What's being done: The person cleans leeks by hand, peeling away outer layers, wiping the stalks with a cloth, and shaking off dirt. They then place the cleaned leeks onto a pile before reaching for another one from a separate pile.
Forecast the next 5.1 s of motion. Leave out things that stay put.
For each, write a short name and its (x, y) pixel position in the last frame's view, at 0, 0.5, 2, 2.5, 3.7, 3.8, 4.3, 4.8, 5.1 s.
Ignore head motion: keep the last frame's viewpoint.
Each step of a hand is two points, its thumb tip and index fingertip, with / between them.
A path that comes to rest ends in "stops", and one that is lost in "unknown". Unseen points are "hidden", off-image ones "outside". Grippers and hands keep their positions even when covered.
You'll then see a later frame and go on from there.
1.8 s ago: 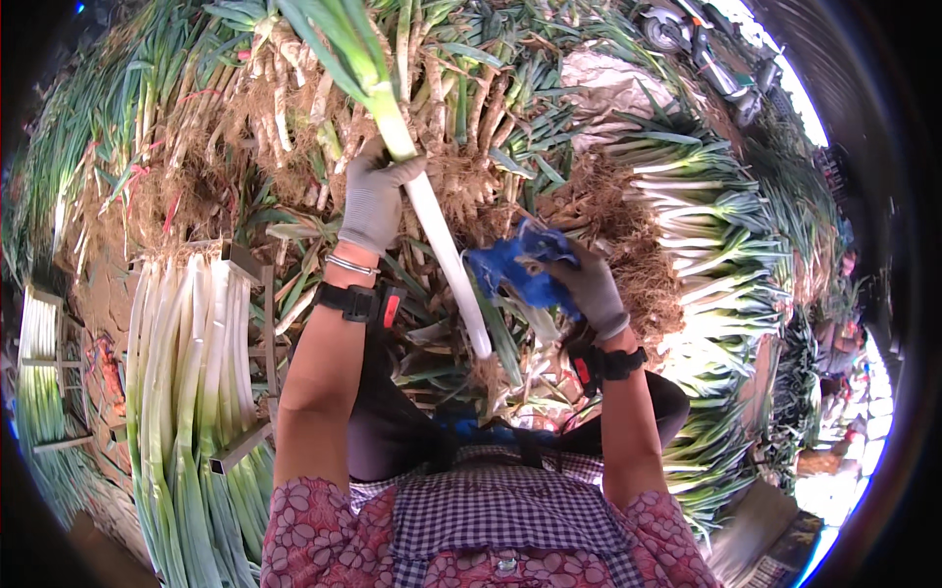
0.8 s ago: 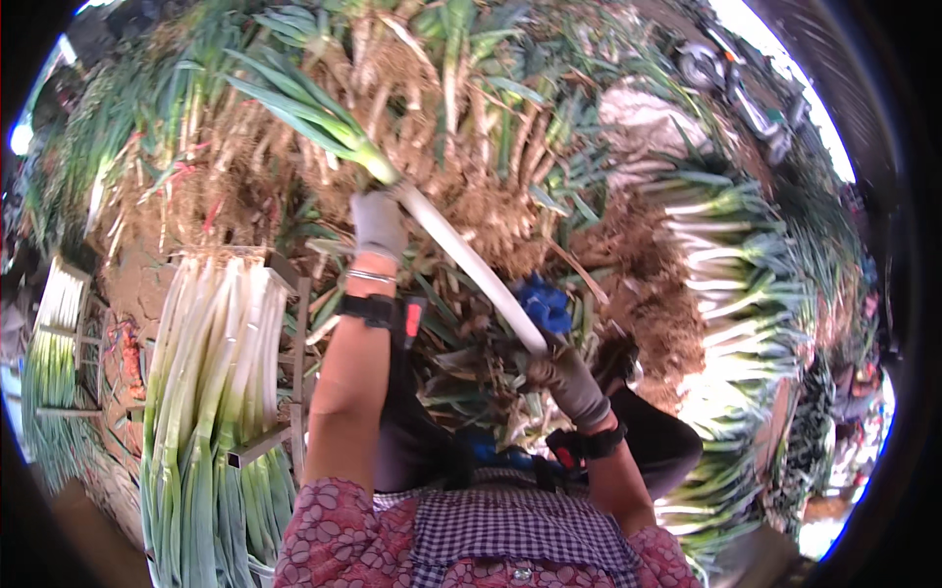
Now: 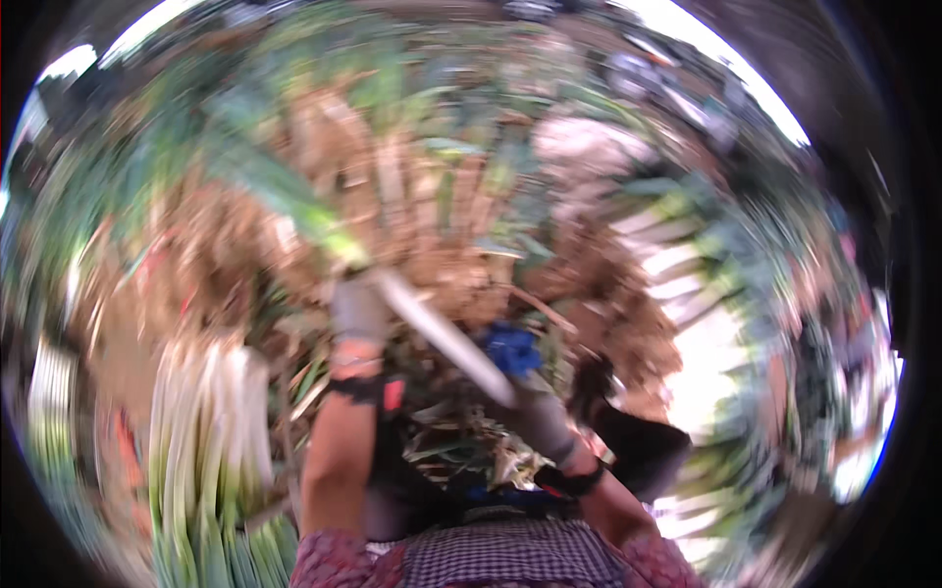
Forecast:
leek with long white stalk: (368, 270) (549, 191) (679, 245) stops
leek with a bent leaf: hidden hidden hidden hidden (487, 186) (487, 186) (483, 177) (482, 195) (485, 209)
left hand: (387, 300)/(380, 307) (632, 239)/(636, 194) (529, 369)/(528, 364) (525, 398)/(527, 384) (510, 400)/(510, 379) (514, 399)/(514, 378) (514, 405)/(515, 383) (502, 394)/(504, 379) (474, 344)/(471, 331)
right hand: (487, 411)/(499, 376) (538, 361)/(522, 364) (563, 336)/(559, 331) (549, 373)/(554, 368) (486, 240)/(486, 239) (492, 239)/(493, 238) (483, 218)/(472, 222) (471, 289)/(471, 278) (478, 311)/(478, 288)

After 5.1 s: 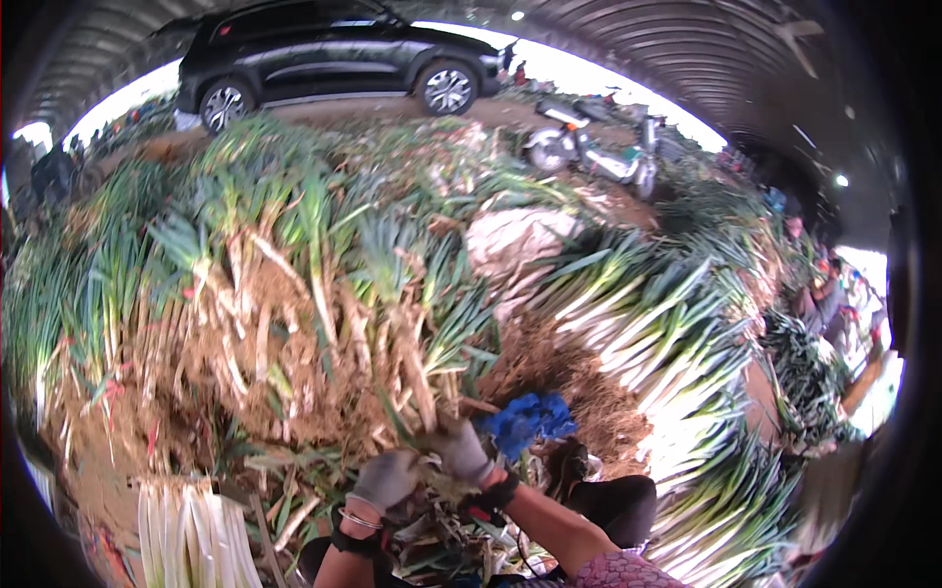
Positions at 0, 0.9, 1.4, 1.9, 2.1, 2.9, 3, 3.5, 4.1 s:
leek with a bent leaf: (408, 353) (317, 407) (354, 462) (382, 472) (382, 479) (341, 432) (320, 432) (375, 440) (342, 424)
left hand: (427, 470)/(423, 457) (368, 426)/(379, 427) (330, 424)/(347, 414) (362, 417)/(375, 401) (376, 421)/(384, 406) (346, 416)/(338, 402) (310, 404)/(302, 392) (337, 415)/(340, 407) (307, 400)/(304, 392)
right hand: (425, 439)/(421, 417) (412, 488)/(419, 476) (388, 476)/(389, 457) (389, 447)/(388, 419) (385, 448)/(385, 424) (445, 537)/(442, 522) (470, 543)/(466, 527) (381, 453)/(383, 427) (403, 495)/(397, 474)

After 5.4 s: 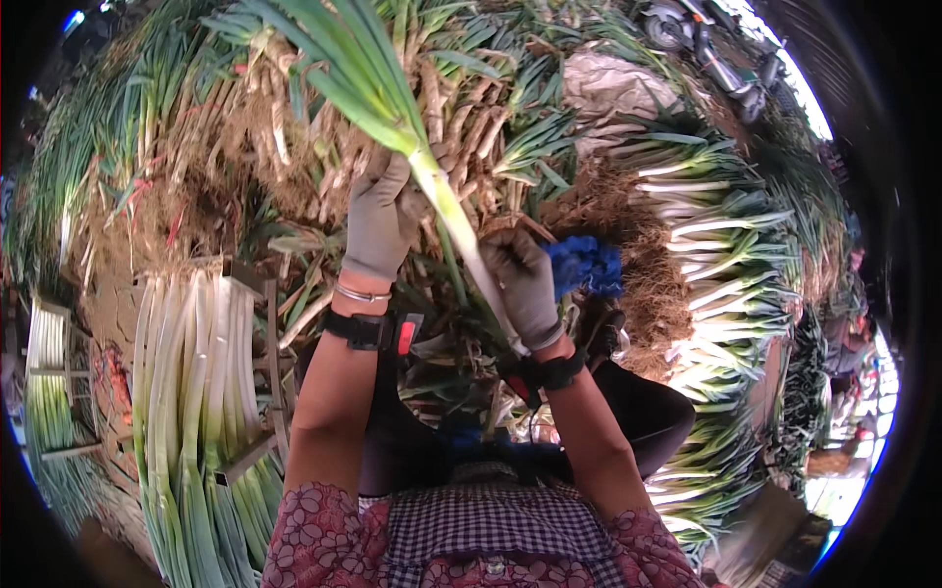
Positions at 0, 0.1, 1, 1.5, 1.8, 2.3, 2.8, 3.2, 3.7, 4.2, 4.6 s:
leek with a bent leaf: (422, 165) (415, 171) (357, 192) (350, 202) (326, 174) (305, 172) (322, 187) (301, 181) (303, 162) (302, 170) (295, 175)
left hand: (414, 158)/(426, 136) (400, 154)/(417, 133) (367, 155)/(396, 141) (354, 151)/(367, 142) (376, 147)/(395, 147) (349, 157)/(350, 164) (354, 157)/(359, 162) (357, 157)/(358, 160) (365, 156)/(366, 161) (315, 147)/(350, 136) (345, 148)/(371, 140)
right hand: (492, 246)/(490, 243) (480, 227)/(481, 219) (462, 256)/(466, 245) (492, 343)/(500, 303) (447, 315)/(448, 293) (570, 411)/(564, 416) (483, 311)/(482, 295) (503, 322)/(491, 317) (579, 408)/(584, 381) (494, 318)/(495, 284) (409, 233)/(425, 218)

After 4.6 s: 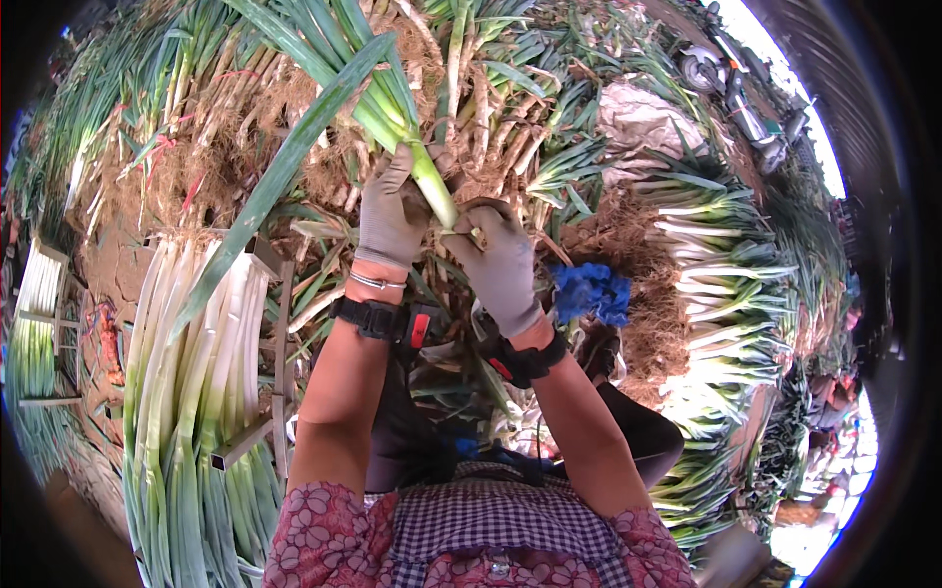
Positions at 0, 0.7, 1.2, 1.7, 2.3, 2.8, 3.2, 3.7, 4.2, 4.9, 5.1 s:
leek with a bent leaf: (427, 176) (365, 183) (486, 182) (547, 207) (672, 158) (733, 237) (722, 213) (719, 243) stops
leek with broad green leaves: hidden hidden hidden hidden (528, 139) (528, 139) (528, 139) (536, 136) (554, 197) (513, 250) (468, 240)
left hand: (405, 143)/(430, 139) (288, 156)/(310, 143) (426, 157)/(448, 158) (466, 179)/(492, 192) (507, 90)/(506, 86) (555, 286)/(560, 278) (539, 276)/(539, 272) (548, 289)/(551, 277) (542, 292)/(548, 279) (496, 189)/(513, 184) (459, 182)/(473, 175)
right hand: (454, 239)/(473, 227) (732, 376)/(727, 370) (538, 220)/(540, 178) (729, 201)/(723, 202) (570, 312)/(580, 298) (674, 243)/(666, 242) (664, 229)/(667, 224) (511, 164)/(532, 152) (555, 218)/(539, 222) (504, 276)/(519, 241) (463, 260)/(477, 221)

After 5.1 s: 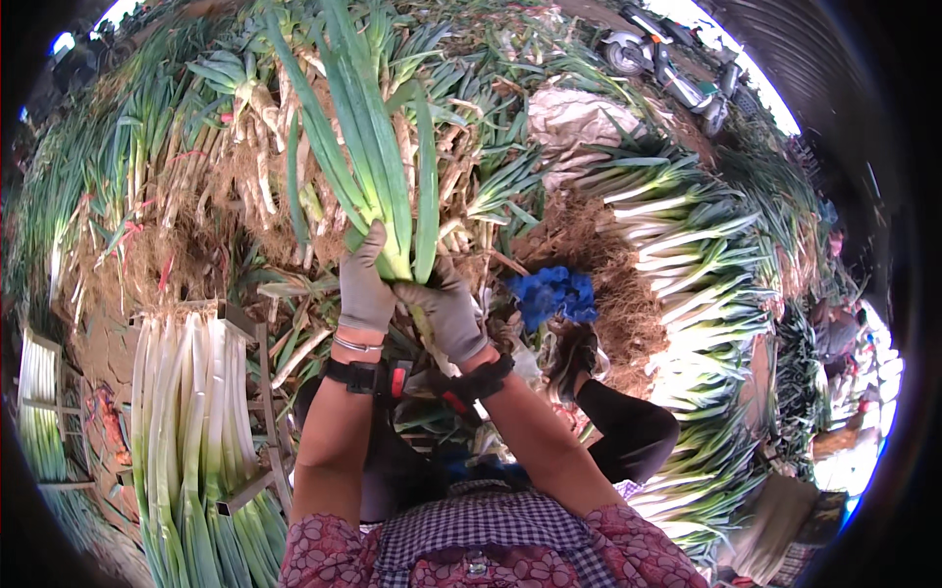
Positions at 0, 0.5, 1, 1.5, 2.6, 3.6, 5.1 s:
leek with broad green leaves: (403, 273) (391, 259) (415, 256) (436, 266) (394, 245) (413, 242) (291, 194)
left hand: (374, 224)/(388, 214) (353, 210)/(369, 199) (400, 234)/(395, 212) (424, 261)/(425, 229) (371, 220)/(379, 198) (404, 238)/(405, 212) (307, 196)/(318, 192)
right hand: (395, 291)/(401, 254) (461, 338)/(474, 294) (417, 272)/(425, 255) (440, 285)/(445, 268) (417, 284)/(409, 255) (429, 273)/(430, 264) (485, 403)/(489, 384)

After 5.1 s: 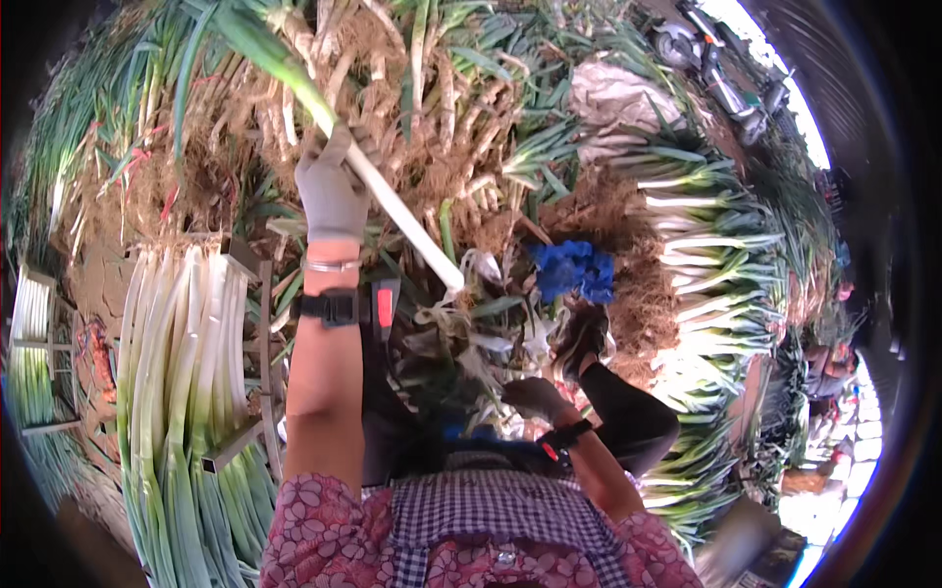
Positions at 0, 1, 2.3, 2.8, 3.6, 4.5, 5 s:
leek with broad green leaves: (327, 121) (438, 189) (438, 187) (411, 187) (440, 176) (383, 165) (419, 177)
left hand: (348, 123)/(360, 121) (396, 151)/(400, 143) (409, 192)/(401, 156) (376, 173)/(371, 153) (423, 148)/(447, 138) (383, 137)/(397, 142) (409, 149)/(416, 155)
right hand: (496, 374)/(503, 355) (463, 227)/(482, 208) (441, 195)/(455, 182) (502, 246)/(516, 230) (478, 232)/(485, 201) (515, 370)/(521, 374) (509, 312)/(510, 285)

